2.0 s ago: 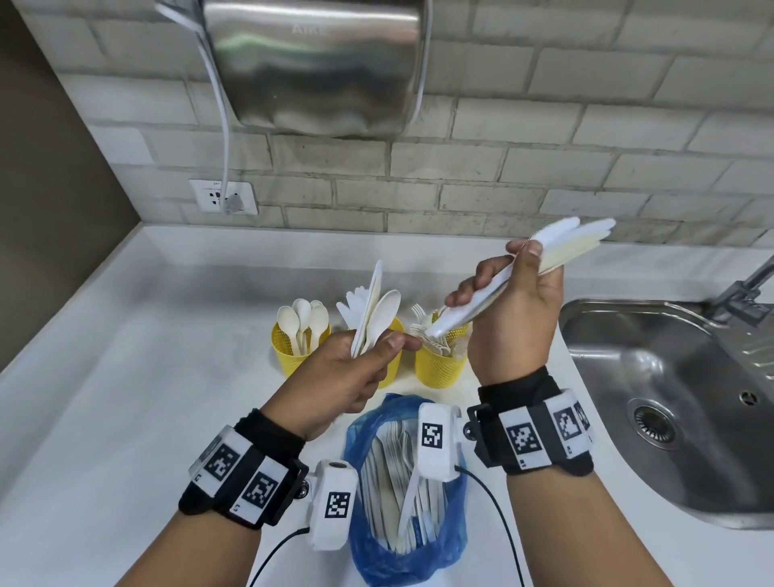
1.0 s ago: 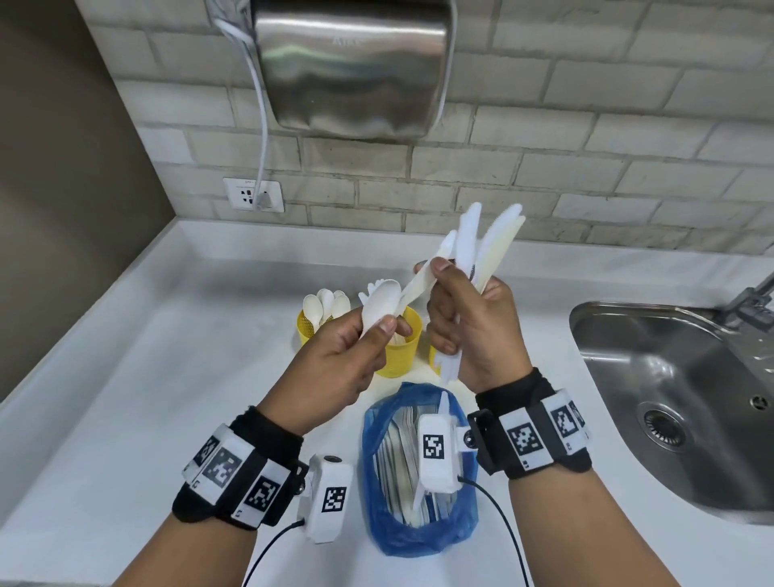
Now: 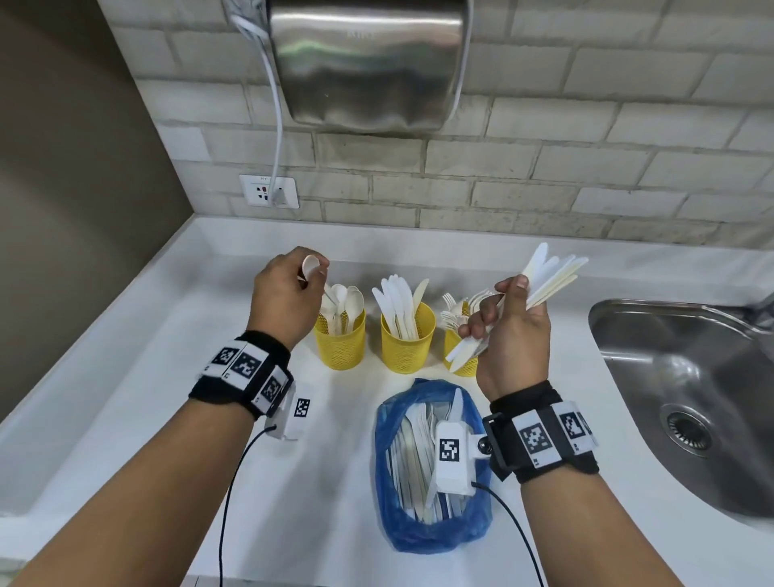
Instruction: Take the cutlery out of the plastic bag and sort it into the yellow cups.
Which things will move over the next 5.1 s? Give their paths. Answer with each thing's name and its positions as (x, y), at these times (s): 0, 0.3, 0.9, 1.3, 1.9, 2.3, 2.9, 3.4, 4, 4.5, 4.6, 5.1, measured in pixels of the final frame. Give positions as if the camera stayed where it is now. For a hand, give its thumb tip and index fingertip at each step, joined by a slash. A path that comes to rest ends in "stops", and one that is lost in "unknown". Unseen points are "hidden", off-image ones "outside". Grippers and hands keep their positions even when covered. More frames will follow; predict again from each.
bunch of white plastic knives: (518, 303) (498, 309) (476, 316) (463, 313) (404, 297) (435, 293) (396, 323) stops
white plastic spoon: (311, 274) (337, 310) hidden hidden hidden hidden hidden hidden hidden hidden hidden hidden
left hand: (317, 268)/(326, 267) (326, 295)/(331, 268) (349, 345)/(325, 293) (345, 348)/(323, 280) (370, 320)/(395, 319) (344, 316)/(354, 317) (336, 360)/(337, 363) (334, 349)/(336, 352) (333, 342)/(333, 344) (392, 385)/(393, 387) (399, 407)/(394, 412) (421, 437)/(395, 450)
right hand: (519, 279)/(499, 292) (486, 276)/(476, 299) (460, 288)/(458, 314) (451, 285)/(445, 311) (387, 282)/(379, 300) (420, 281)/(412, 298) (390, 311)/(408, 294) (405, 351)/(405, 348) (392, 341)/(391, 346) (417, 343)/(418, 358) (416, 368)/(431, 387) (430, 427)/(437, 433)

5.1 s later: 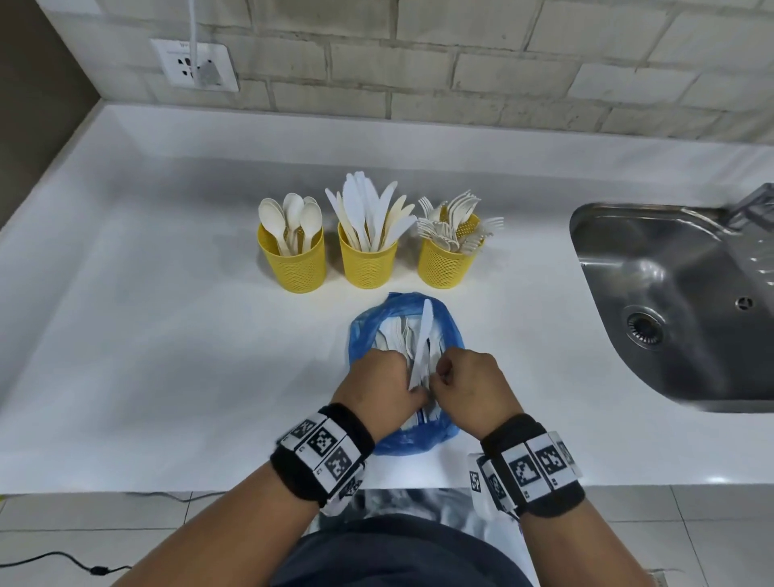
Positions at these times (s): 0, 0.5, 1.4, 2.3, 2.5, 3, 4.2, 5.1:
bunch of mixed white plastic cutlery: hidden hidden hidden hidden hidden hidden (414, 405) (427, 424)
left hand: (427, 385)/(399, 397) (425, 422)/(395, 440) (414, 410)/(390, 405) (403, 420)/(382, 405) (404, 417)/(377, 406) (400, 415)/(388, 424) (433, 420)/(402, 409) (419, 441)/(402, 440)
right hand: (436, 374)/(443, 381) (470, 377)/(462, 373) (446, 402)/(451, 407) (413, 402)/(430, 410) (420, 407)/(436, 415) (432, 400)/(443, 411) (427, 401)/(421, 388) (446, 435)/(462, 444)

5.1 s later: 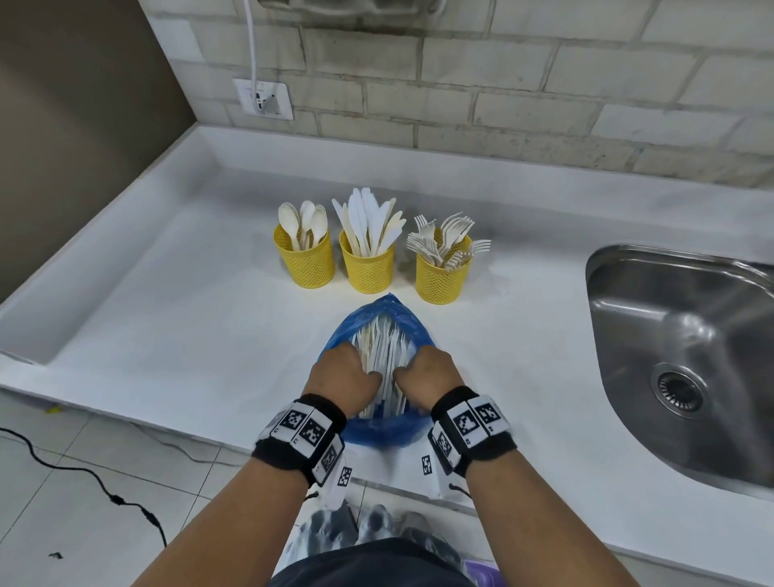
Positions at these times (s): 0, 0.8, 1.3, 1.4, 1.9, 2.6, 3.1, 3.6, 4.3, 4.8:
bunch of mixed white plastic cutlery: (385, 357) (398, 335) (391, 339) (391, 339) (388, 332) (395, 330) (397, 327) (415, 310) (422, 305) (422, 295)
left hand: (374, 370)/(360, 367) (383, 341)/(378, 339) (404, 341)/(409, 354) (407, 342)/(416, 345) (401, 328)/(414, 332) (392, 351)/(404, 348) (416, 348)/(410, 348) (435, 335)/(432, 327) (443, 322)/(427, 289) (440, 313)/(431, 286)
right hand: (401, 371)/(411, 379) (415, 341)/(432, 333) (401, 340)/(419, 338) (399, 340)/(414, 341) (401, 330)/(407, 335) (424, 304)/(424, 293) (409, 296)/(414, 279) (419, 282)/(428, 268) (430, 256)/(432, 237) (434, 251)/(426, 226)

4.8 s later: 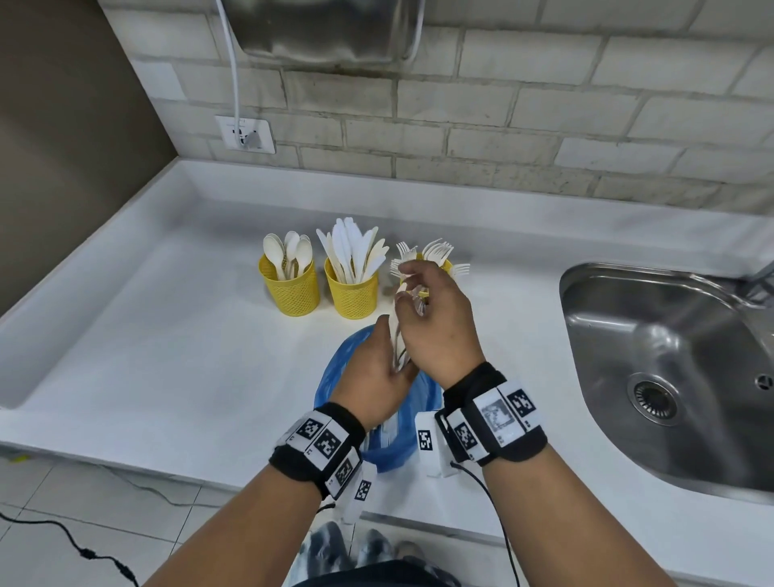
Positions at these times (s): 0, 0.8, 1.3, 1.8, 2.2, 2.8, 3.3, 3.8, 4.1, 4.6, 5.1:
bunch of mixed white plastic cutlery: (398, 339) (382, 333) (396, 320) (409, 332) (406, 319) (408, 299) (381, 278) (358, 261) (338, 260) (323, 260) (324, 260)
left hand: (416, 354)/(405, 328) (410, 309)/(410, 321) (427, 306)/(439, 313) (454, 337)/(436, 280) (446, 322)/(453, 310) (446, 311)/(450, 307) (420, 297)/(415, 276) (384, 289)/(384, 278) (368, 286)/(370, 280) (341, 279)/(329, 266) (338, 276)/(344, 252)
right hand: (406, 296)/(397, 273) (433, 322)/(436, 280) (374, 376)/(365, 332) (381, 323)/(393, 313) (383, 314)/(376, 308) (488, 296)/(479, 246) (419, 257)/(424, 246) (374, 253)/(394, 230) (364, 254)/(382, 229) (353, 223)/(331, 199) (332, 247)/(313, 232)

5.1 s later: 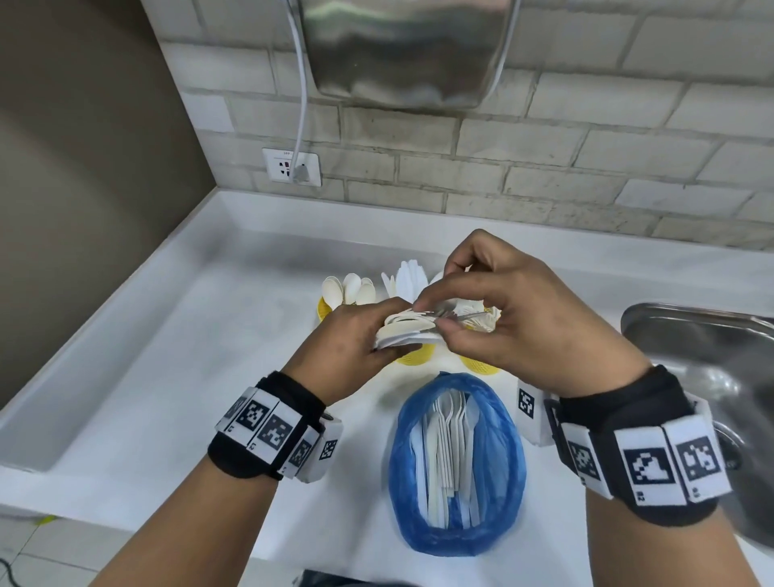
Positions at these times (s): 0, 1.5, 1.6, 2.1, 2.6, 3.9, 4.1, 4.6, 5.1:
bunch of mixed white plastic cutlery: (411, 328) (397, 330) (395, 336) (391, 347) (392, 326) (409, 313) (416, 326) (428, 332) (428, 337)
bunch of white plastic forks: hidden (499, 249) (539, 247) (517, 281) (468, 291) (519, 267) (501, 291) (578, 276) (604, 263)
left hand: (416, 340)/(419, 312) (421, 351)/(415, 353) (420, 352)/(410, 359) (415, 359)/(417, 356) (402, 343)/(414, 323) (419, 337)/(418, 328) (430, 346)/(436, 322) (442, 352)/(446, 332) (426, 359)/(431, 330)
right hand: (438, 321)/(415, 304) (537, 199)/(523, 205) (587, 194)/(566, 193) (471, 273)/(482, 298) (433, 301)/(436, 296) (480, 249)/(483, 268) (458, 291)/(467, 299) (603, 247)/(581, 244) (560, 221)/(556, 238)

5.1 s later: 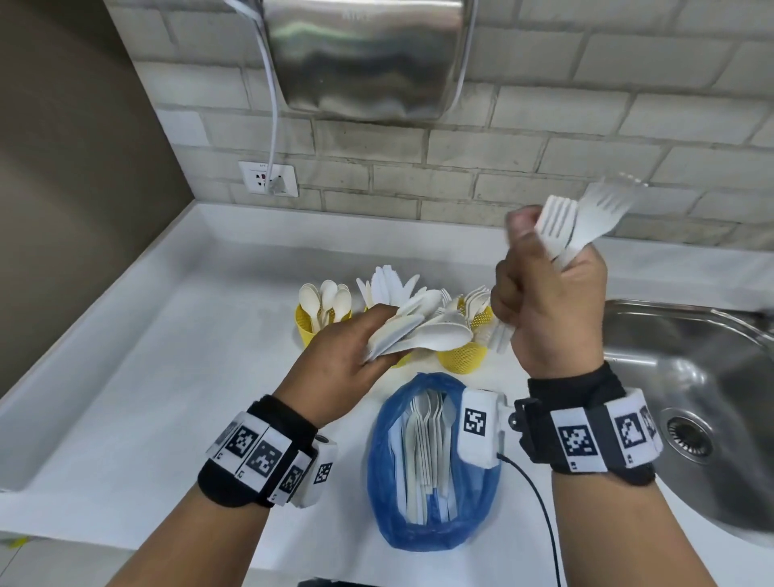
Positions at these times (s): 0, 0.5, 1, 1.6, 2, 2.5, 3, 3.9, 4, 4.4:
bunch of mixed white plastic cutlery: (406, 330) (407, 335) (396, 326) (390, 316) (383, 310) (378, 301) (369, 317) (382, 309) (372, 309) (353, 331)
bunch of white plastic forks: (556, 257) (474, 288) (493, 268) (489, 279) (485, 277) (467, 269) (436, 303) (478, 286) (484, 284) (506, 249)
left hand: (405, 352)/(409, 323) (405, 349)/(412, 312) (397, 348)/(398, 309) (409, 333)/(403, 332) (409, 328)/(407, 330) (398, 307)/(399, 279) (391, 334)/(403, 301) (408, 318)/(414, 289) (410, 317)/(395, 316) (382, 311)/(399, 325)
right hand: (517, 220)/(513, 235) (432, 306)/(425, 305) (438, 279)/(435, 280) (435, 280)/(433, 288) (428, 277)/(423, 263) (406, 276)/(408, 274) (377, 312)/(379, 313) (424, 286)/(415, 282) (444, 267)/(432, 274) (462, 220)/(475, 267)

